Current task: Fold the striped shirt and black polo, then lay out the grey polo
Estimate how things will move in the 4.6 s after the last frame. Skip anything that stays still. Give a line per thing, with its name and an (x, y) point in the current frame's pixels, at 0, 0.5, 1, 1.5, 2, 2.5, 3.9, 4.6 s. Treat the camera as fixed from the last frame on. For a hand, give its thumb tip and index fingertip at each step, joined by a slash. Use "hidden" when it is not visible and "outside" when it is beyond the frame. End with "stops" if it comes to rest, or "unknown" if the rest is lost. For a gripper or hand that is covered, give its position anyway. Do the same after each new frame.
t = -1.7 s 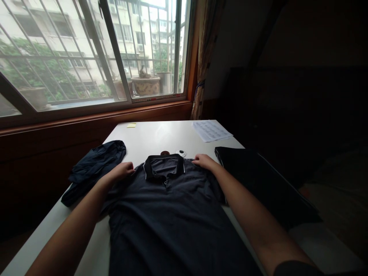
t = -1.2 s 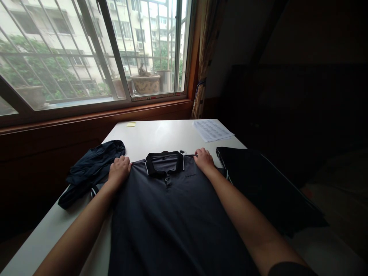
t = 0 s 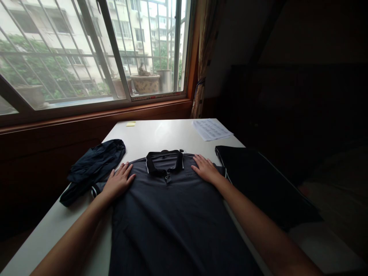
grey polo shirt with black collar: (173, 213) (172, 213) (171, 212) (171, 212) (170, 206) (170, 204) (170, 207) (165, 209)
left hand: (134, 175)/(133, 165) (149, 157)/(148, 154) (145, 162)/(147, 160) (144, 167)/(145, 166) (146, 155)/(147, 154) (149, 152)/(149, 148) (129, 165)/(126, 160) (116, 163)/(113, 164)
right hand: (193, 167)/(192, 158) (181, 154)/(182, 153) (182, 160)/(179, 160) (176, 158)/(179, 156) (182, 149)/(181, 150) (184, 152)/(186, 149) (191, 161)/(189, 155) (196, 157)/(203, 158)

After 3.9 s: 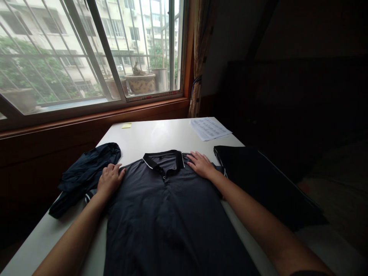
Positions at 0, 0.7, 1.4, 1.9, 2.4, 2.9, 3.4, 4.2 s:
grey polo shirt with black collar: (168, 212) (162, 215) (161, 214) (161, 213) (162, 215) (161, 218) (163, 218) (163, 214)
left hand: (124, 170)/(121, 165) (110, 168)/(107, 169) (134, 171)/(136, 167) (139, 169)/(137, 160) unknown
right hand: (189, 163)/(187, 156) (194, 158)/(201, 159) (192, 161)/(191, 159) (173, 173)/(175, 160) (190, 167)/(190, 157) (198, 162)/(203, 159) (199, 160)/(203, 158) (164, 175)/(160, 173)

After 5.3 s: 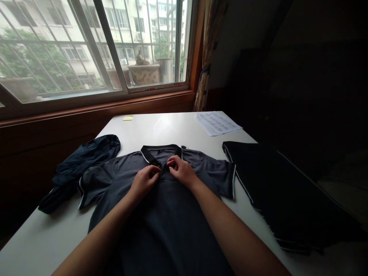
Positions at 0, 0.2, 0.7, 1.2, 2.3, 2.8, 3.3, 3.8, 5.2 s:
right hand: (171, 169)/(168, 162) (170, 171)/(166, 162) (165, 175)/(164, 174) (166, 175)/(162, 174) (165, 175)/(161, 172) (166, 175)/(164, 174) (166, 175)/(163, 173) (165, 175)/(163, 174) (172, 166)/(170, 163)

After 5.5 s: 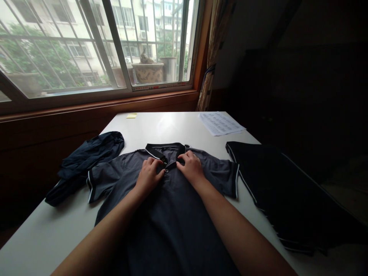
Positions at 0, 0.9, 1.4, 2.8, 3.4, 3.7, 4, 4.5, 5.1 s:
left hand: (164, 170)/(163, 164) (164, 170)/(166, 163) (164, 170)/(166, 164) (162, 165)/(166, 164) (164, 163)/(163, 162) (165, 163)/(163, 162) (164, 162)/(162, 162) (166, 163)/(163, 162) (168, 161)/(162, 162)
right hand: (178, 162)/(178, 159) (176, 162)/(173, 162) (174, 164)/(169, 158) (175, 166)/(166, 165) (175, 165)/(166, 163) (172, 164)/(167, 160) stops

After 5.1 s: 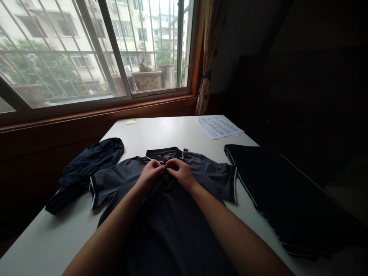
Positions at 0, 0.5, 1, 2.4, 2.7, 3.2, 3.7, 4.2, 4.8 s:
left hand: (167, 166)/(161, 167) (167, 167)/(163, 168) (166, 168)/(161, 167) (163, 172)/(165, 171) (163, 173)/(164, 169) (163, 172)/(164, 170) (163, 172)/(163, 170) (168, 171)/(165, 167) (167, 171)/(166, 166)
right hand: (168, 169)/(166, 165) (169, 170)/(166, 164) (168, 169)/(168, 168) (170, 170)/(168, 170) (169, 171)/(167, 171) (170, 171)/(168, 172) (169, 171)/(169, 171) (170, 169)/(169, 169) (170, 168)/(169, 168)

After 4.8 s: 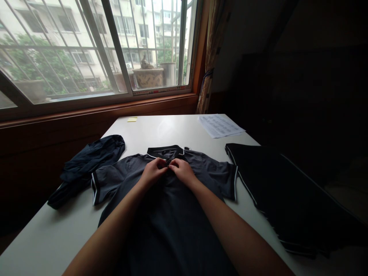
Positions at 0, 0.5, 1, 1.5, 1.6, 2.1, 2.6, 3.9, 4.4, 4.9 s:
left hand: (168, 168)/(167, 164) (166, 169)/(170, 166) (166, 164)/(168, 162) (164, 165)/(167, 164) (164, 164)/(166, 164) (164, 163)/(166, 164) (166, 159)/(167, 159) (165, 160)/(166, 160) (168, 161)/(168, 160) (168, 162)/(165, 161)
right hand: (171, 166)/(170, 166) (174, 165)/(171, 160) (175, 163)/(172, 161) (177, 165)/(172, 165) (177, 165)/(172, 165) (174, 163)/(170, 164) (175, 161)/(171, 161) (170, 166)/(166, 167) (172, 164)/(171, 157) (173, 163)/(170, 162)

